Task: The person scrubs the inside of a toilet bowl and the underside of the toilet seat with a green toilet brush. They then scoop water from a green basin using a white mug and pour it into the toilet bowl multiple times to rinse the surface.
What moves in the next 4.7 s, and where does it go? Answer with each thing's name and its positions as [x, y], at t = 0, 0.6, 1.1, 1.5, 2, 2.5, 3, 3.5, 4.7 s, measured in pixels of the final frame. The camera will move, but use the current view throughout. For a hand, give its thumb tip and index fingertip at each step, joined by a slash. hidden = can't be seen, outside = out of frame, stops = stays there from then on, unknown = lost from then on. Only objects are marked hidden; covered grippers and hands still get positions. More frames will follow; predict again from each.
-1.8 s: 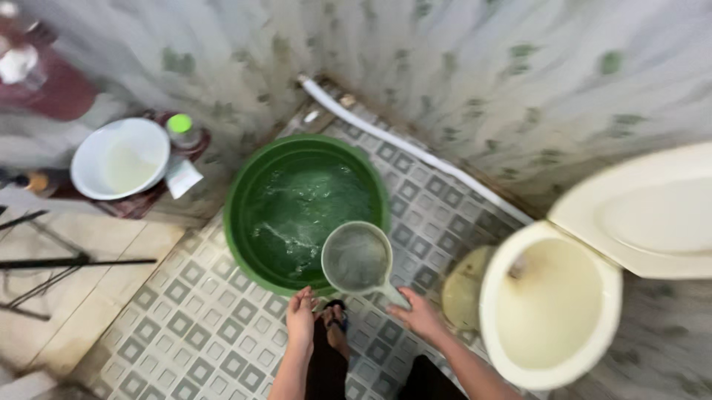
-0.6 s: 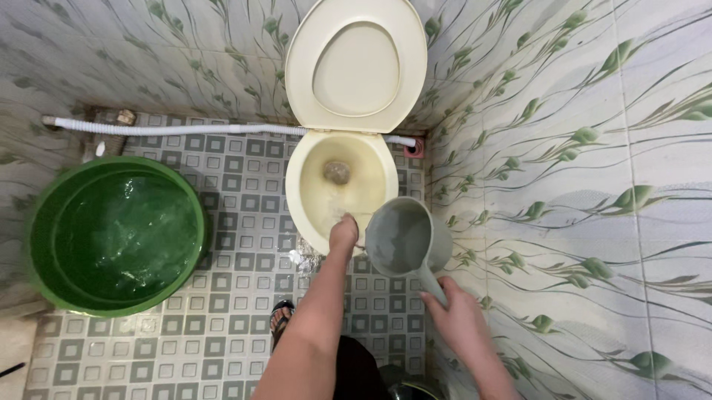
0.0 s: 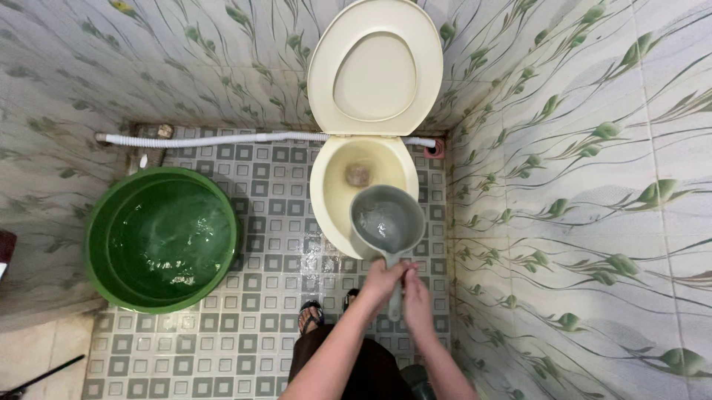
pale grey plastic water dipper: [386, 222] [338, 230] [339, 227] [336, 223] [338, 222] [354, 216] [284, 203] [194, 223] [332, 155]
left hand: [405, 261]/[411, 265] [358, 277]/[351, 285] [358, 276]/[349, 284] [354, 274]/[343, 275] [352, 275]/[341, 274] [350, 292]/[336, 263] [310, 242]/[310, 242] [164, 299]/[176, 297] [250, 233]/[257, 227]
right hand: [412, 271]/[404, 266] [378, 219]/[372, 220] [374, 215]/[373, 213] [379, 209]/[373, 214] [369, 205]/[359, 210] [370, 206]/[356, 205] [335, 228]/[325, 243] [216, 248]/[221, 245] [362, 182]/[361, 189]

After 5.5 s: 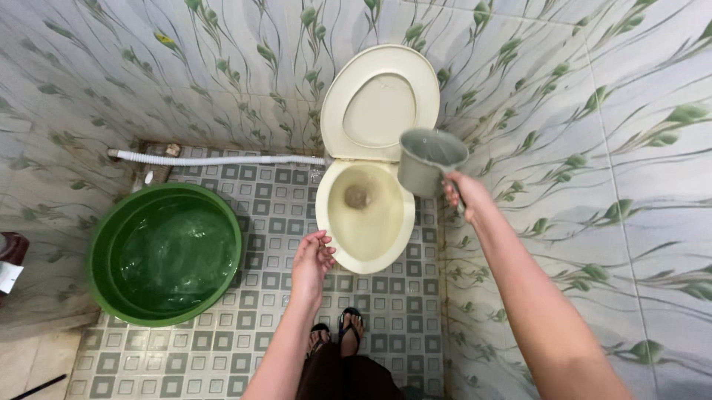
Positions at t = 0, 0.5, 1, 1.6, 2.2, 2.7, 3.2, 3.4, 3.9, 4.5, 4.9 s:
pale grey plastic water dipper: [429, 161] [409, 149] [419, 181] [460, 146] [446, 269] [456, 250] [435, 272] [414, 258] [290, 228] [219, 254] [190, 270]
left hand: [315, 241]/[324, 235] [306, 251]/[316, 244] [303, 253]/[312, 245] [335, 239]/[345, 232] [338, 257]/[348, 250] [345, 261]/[355, 254] [330, 282]/[338, 274] [309, 277]/[316, 268] [190, 293]/[199, 283] [131, 298]/[139, 284] [133, 302]/[142, 290]
right hand: [448, 176]/[446, 183] [416, 157]/[419, 162] [437, 189]/[437, 196] [467, 157]/[468, 160] [456, 264]/[460, 267] [446, 266]/[445, 274] [413, 297]/[418, 298] [396, 291]/[401, 283] [296, 282]/[303, 273] [232, 272]/[234, 273] [221, 280]/[226, 275]

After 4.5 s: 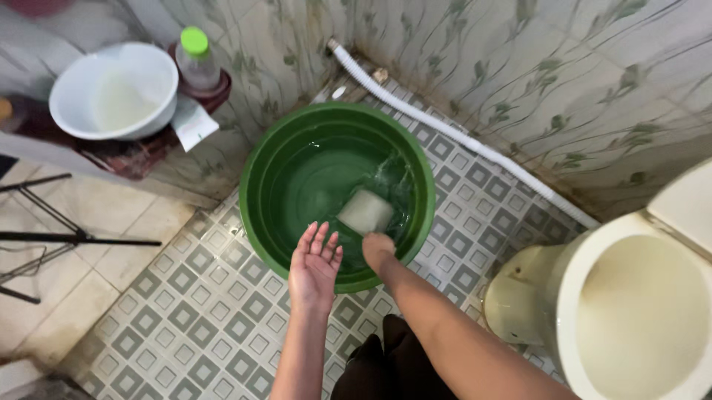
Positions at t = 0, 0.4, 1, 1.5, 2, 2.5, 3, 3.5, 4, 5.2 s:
pale grey plastic water dipper: [366, 212] [341, 219] [533, 365] outside outside [458, 225] [359, 220] [367, 247] [663, 324] outside
left hand: [303, 239]/[316, 225] [307, 250]/[318, 237] [484, 334]/[499, 325] [601, 372]/[615, 365] [585, 344]/[597, 335] [379, 285]/[394, 269] [295, 271]/[306, 258] [348, 264]/[362, 252] [587, 302]/[597, 293] [700, 351]/outside
right hand: [370, 242]/[369, 241] [367, 253]/[372, 248] outside outside outside [472, 305]/[473, 291] [364, 251]/[367, 248] [394, 305]/[396, 296] [670, 398]/[658, 391] outside

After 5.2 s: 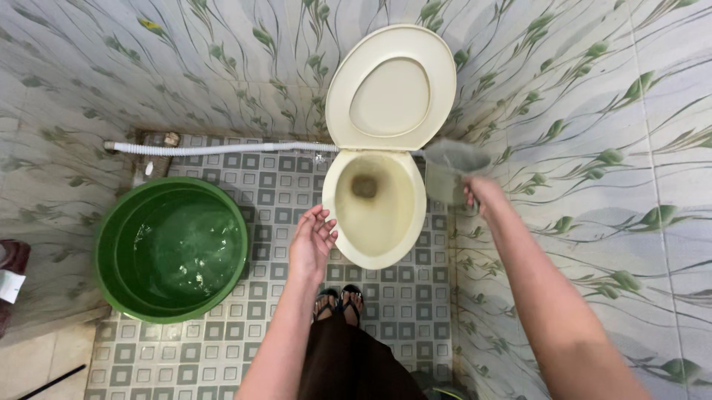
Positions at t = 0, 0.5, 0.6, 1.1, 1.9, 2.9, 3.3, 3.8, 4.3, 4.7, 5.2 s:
pale grey plastic water dipper: [454, 171] [451, 120] [445, 129] [448, 155] [510, 136] [504, 184] [452, 249] [446, 248] [459, 237] [431, 226] [374, 201]
cream toilet seat ring: [390, 93] [390, 93] [390, 93] [399, 89] [397, 137] [399, 123] [394, 99] stops
left hand: [310, 216]/[320, 206] [347, 125]/[345, 114] [355, 102]/[351, 84] [377, 70]/[365, 39] [372, 130]/[369, 128] [368, 102]/[366, 93] [354, 126]/[350, 111] [388, 228]/[391, 229] [389, 216]/[391, 224] [394, 227]/[395, 243] [380, 250]/[376, 243]
right hand: [464, 178]/[466, 185] [457, 146]/[457, 155] [451, 157]/[452, 168] [449, 187]/[448, 197] [534, 168]/[536, 179] [515, 213]/[515, 223] [460, 283]/[462, 283] [447, 295]/[458, 287] [457, 298]/[467, 297] [439, 274]/[424, 277] [430, 226]/[416, 221]

